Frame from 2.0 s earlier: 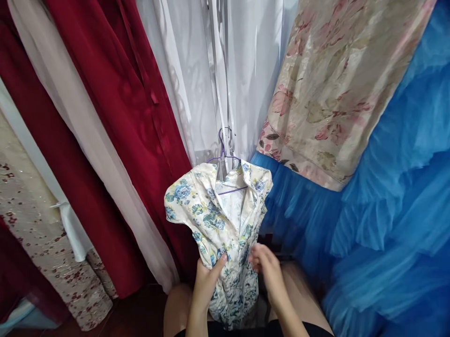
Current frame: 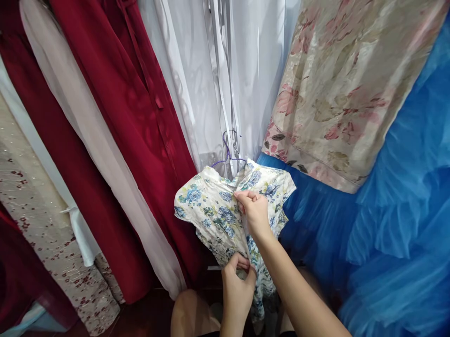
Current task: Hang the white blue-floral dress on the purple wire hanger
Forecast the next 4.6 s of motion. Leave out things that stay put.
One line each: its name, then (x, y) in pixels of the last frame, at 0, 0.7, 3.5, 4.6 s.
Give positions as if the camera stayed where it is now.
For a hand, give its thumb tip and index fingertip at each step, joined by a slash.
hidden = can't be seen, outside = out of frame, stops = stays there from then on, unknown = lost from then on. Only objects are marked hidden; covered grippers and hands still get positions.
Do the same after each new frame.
white blue-floral dress: (232, 229) (241, 233) (272, 275) (247, 229)
left hand: (251, 264)/(250, 269) (232, 216)/(234, 209) (226, 292)/(219, 294) (184, 215)/(186, 218)
right hand: (235, 192)/(238, 200) (241, 179)/(242, 185) (301, 215)/(303, 221) (258, 171)/(248, 165)

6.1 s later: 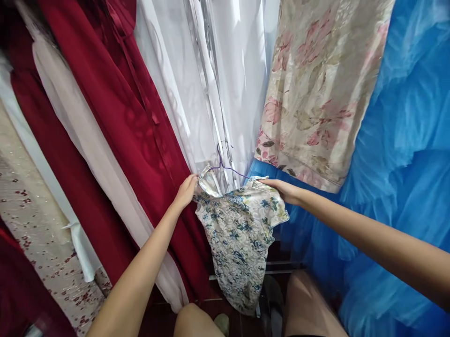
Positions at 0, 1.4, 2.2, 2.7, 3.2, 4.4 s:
white blue-floral dress: (239, 234) (177, 277) (236, 250) (228, 252) (239, 240) (235, 249)
purple wire hanger: (224, 175) (168, 221) (203, 193) (219, 181) (234, 167) (234, 167)
left hand: (197, 178)/(200, 175) (193, 189)/(192, 196) unknown
right hand: (258, 183)/(255, 188) (247, 303)/(223, 284) (283, 204)/(279, 174) (266, 204)/(249, 176) (251, 262)/(250, 265) (258, 261)/(258, 274)

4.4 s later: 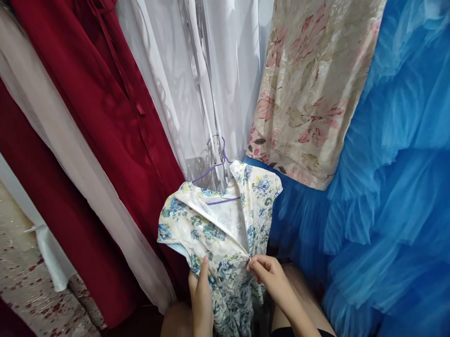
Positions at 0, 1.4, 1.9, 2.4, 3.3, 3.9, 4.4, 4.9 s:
white blue-floral dress: (225, 248) (233, 232) (237, 235) (237, 224) (270, 242) (252, 300) (313, 298) (257, 280)
left hand: (205, 256)/(199, 250) (254, 291)/(257, 295) (223, 207)/(222, 192) (223, 174)/(223, 176) (216, 247)/(219, 247) (242, 256)/(243, 251) (265, 330)/outside (199, 256)/(204, 256)
right hand: (248, 260)/(248, 273) (235, 174)/(231, 181) (235, 196)/(233, 208) (234, 188)/(232, 198) (298, 254)/(293, 253) (247, 296)/(234, 282) unknown

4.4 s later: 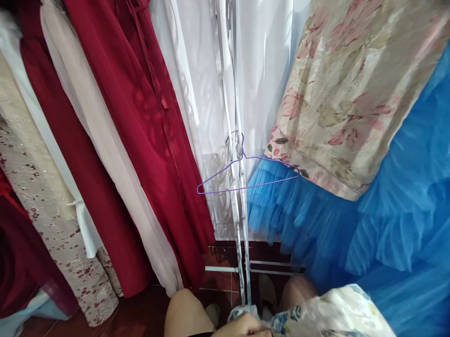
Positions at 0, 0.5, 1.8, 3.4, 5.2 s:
white blue-floral dress: (327, 316) (264, 284) (248, 237) (246, 236) hidden
left hand: (269, 336)/outside (208, 250)/(213, 250) (221, 190)/(221, 193) (181, 197)/(195, 189) unknown

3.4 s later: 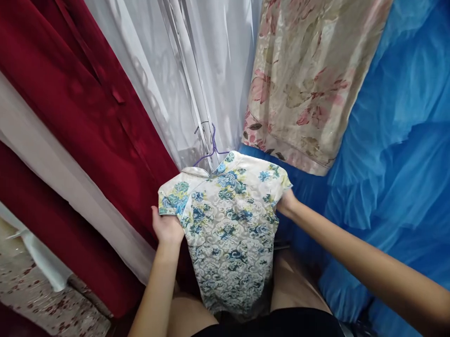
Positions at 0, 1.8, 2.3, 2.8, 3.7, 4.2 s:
white blue-floral dress: (231, 229) hidden hidden (223, 238) (220, 233) (222, 237)
purple wire hanger: (214, 155) hidden hidden (212, 168) stops
right hand: (278, 162)/(259, 173) outside/(235, 273) unknown

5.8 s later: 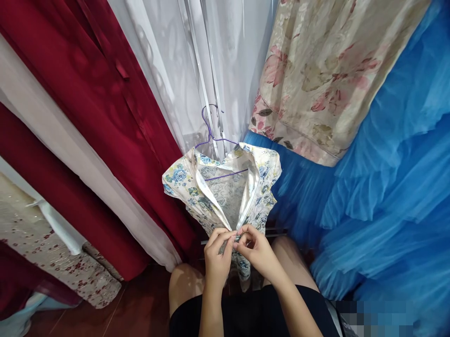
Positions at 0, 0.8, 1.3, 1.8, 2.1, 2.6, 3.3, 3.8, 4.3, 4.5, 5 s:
white blue-floral dress: (226, 201) (233, 202) (229, 208) (226, 205) (225, 200) (231, 208) (236, 208) (229, 205) (224, 235) (229, 242) (258, 255)
left hand: (232, 238)/(238, 234) (223, 155)/(226, 153) (219, 160)/(222, 156) (222, 168)/(223, 166) (225, 173)/(228, 172) (229, 221)/(231, 223) (192, 168)/(183, 160) (171, 175)/(175, 175) (190, 199)/(194, 193) (211, 209)/(216, 204) (269, 305)/(274, 298)
right hand: (234, 241)/(239, 236) (238, 249)/(248, 256) (245, 230)/(243, 230) (222, 161)/(220, 162) (227, 158)/(226, 160) (273, 146)/(271, 146) (300, 161)/(305, 160) (282, 186)/(290, 190) (269, 207)/(268, 207) (254, 218)/(247, 225) (255, 239)/(252, 234)

